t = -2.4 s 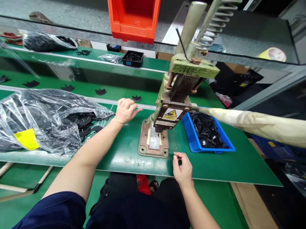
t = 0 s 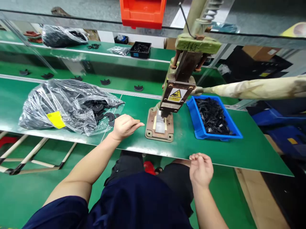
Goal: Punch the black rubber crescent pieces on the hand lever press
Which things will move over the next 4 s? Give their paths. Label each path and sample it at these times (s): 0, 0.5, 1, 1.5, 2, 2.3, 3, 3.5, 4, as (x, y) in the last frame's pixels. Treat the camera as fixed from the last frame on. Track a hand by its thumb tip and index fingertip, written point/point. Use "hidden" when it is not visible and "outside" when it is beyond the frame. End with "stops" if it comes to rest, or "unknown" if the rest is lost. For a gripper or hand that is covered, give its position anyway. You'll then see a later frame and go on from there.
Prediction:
cloth-wrapped press lever: (253, 88) (253, 88) (253, 88) (253, 88) (253, 88) (253, 88) (253, 88) (253, 88) (222, 115)
small thin black strip: hidden hidden (207, 121) (222, 123) (165, 146) (160, 149) (160, 151) (158, 121) (161, 121)
left hand: (142, 124)/(138, 123) (138, 121)/(136, 126) (139, 122)/(138, 125) (139, 121)/(137, 126) (152, 145)/(154, 136) (156, 153)/(159, 145) (157, 153)/(157, 149) (154, 122)/(153, 121) (158, 121)/(159, 122)
right hand: (200, 156)/(199, 156) (229, 153)/(225, 152) (207, 120)/(211, 122) (217, 122)/(219, 121) (169, 151)/(170, 147) (165, 153)/(165, 149) (160, 155)/(159, 148) (252, 132)/(263, 100) (222, 129)/(220, 133)

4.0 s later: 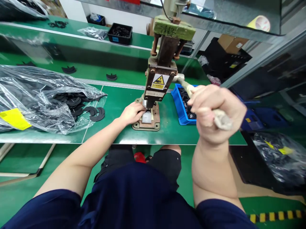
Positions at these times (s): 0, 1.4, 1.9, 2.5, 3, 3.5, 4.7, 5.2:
cloth-wrapped press lever: (200, 99) (181, 106) stops
black rubber crescent piece: (100, 114) (104, 114) (103, 111) (109, 112) (131, 109) (142, 112) (143, 111) (145, 111)
left hand: (144, 111)/(145, 112) (105, 121)/(101, 119) (106, 117)/(100, 110) (113, 117)/(106, 118) (136, 114)/(127, 113) (147, 109)/(140, 108) (150, 110)/(144, 108) (132, 116)/(132, 112)
right hand: (198, 108)/(197, 113) (174, 128)/(177, 131) stops

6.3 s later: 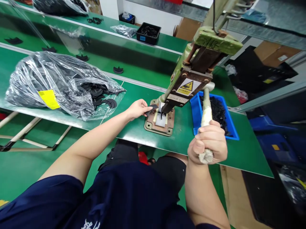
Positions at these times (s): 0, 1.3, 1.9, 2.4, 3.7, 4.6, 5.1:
cloth-wrapped press lever: (207, 117) (207, 117) (206, 117) (207, 117) (285, 87) stops
black rubber crescent piece: (162, 114) (162, 114) (162, 114) (162, 114) (155, 121) (161, 133) (161, 131)
black rubber crescent piece: (153, 108) (157, 107) (156, 110) (156, 112) (147, 120) (154, 133) (156, 139)
left hand: (155, 108)/(148, 107) (160, 112)/(155, 111) (161, 113)/(155, 111) (162, 112)/(156, 111) (154, 118)/(147, 119) (163, 131)/(155, 130) (162, 134)/(151, 136)
right hand: (197, 139)/(200, 145) (198, 141)/(201, 145) (199, 140)/(201, 145) (197, 140)/(201, 145) (173, 126)/(181, 117) (162, 138)/(163, 134) (160, 140)/(161, 136)

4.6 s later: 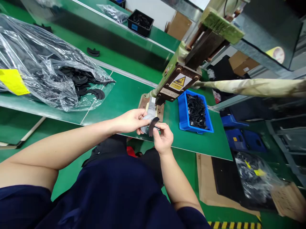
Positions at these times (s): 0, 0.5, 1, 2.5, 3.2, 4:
black rubber crescent piece: (146, 125) (148, 131) (148, 132) hidden hidden hidden
left hand: (155, 123)/(147, 122) (154, 125)/(144, 128) (155, 126)/(146, 124) (136, 98)/(135, 96) stops
right hand: (153, 130)/(154, 126) (152, 132)/(152, 128) (152, 134)/(153, 130) (180, 138)/(178, 136) (190, 114)/(192, 110) (204, 122)/(203, 121)

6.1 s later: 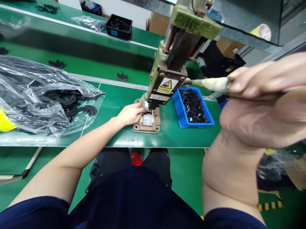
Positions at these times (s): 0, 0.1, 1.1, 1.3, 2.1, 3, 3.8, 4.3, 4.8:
cloth-wrapped press lever: hidden (224, 101) (188, 114) (189, 114) (193, 116) (196, 116) (190, 114) stops
black rubber crescent piece: (89, 109) (89, 109) (93, 108) (94, 109) (132, 110) (144, 110) (147, 113) stops
black rubber crescent piece: hidden hidden hidden hidden (88, 111) (88, 111) (89, 110) (121, 114) (137, 110)
left hand: (142, 113)/(146, 113) (142, 113)/(146, 113) (96, 108)/(100, 102) (90, 111)/(96, 105) (134, 114)/(130, 113) (148, 111)/(142, 111) (88, 111)/(93, 105) (118, 114)/(122, 109) (141, 109)/(135, 110)

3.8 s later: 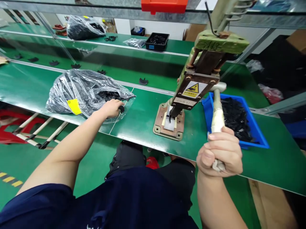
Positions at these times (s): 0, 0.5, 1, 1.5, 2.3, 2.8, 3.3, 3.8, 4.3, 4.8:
cloth-wrapped press lever: (218, 121) (217, 121) (216, 121) (217, 121) (217, 121) (217, 120) (236, 114) (305, 79) stops
black rubber crescent piece: (170, 116) (170, 116) (170, 116) (170, 116) (170, 116) (170, 116) (170, 116) (168, 129) (164, 137) (166, 134)
black rubber crescent piece: (121, 109) (145, 115) (160, 113) (165, 112) (166, 112) (164, 115) (164, 117) (149, 130) (150, 140) (160, 152)
left hand: (121, 110)/(125, 106) (143, 115)/(146, 111) (164, 113)/(158, 114) (167, 114)/(162, 114) (169, 114)/(163, 115) (170, 115)/(163, 115) (169, 114)/(163, 116) (160, 126)/(152, 128) (163, 136)/(152, 137) (164, 142)/(157, 142)
right hand: (205, 149)/(207, 154) (204, 148)/(208, 154) (206, 150)/(208, 154) (206, 150)/(207, 155) (207, 150)/(208, 155) (207, 151)/(208, 155) (246, 140)/(264, 129) (167, 136)/(170, 128) (162, 142)/(162, 138) (166, 148)/(164, 144)

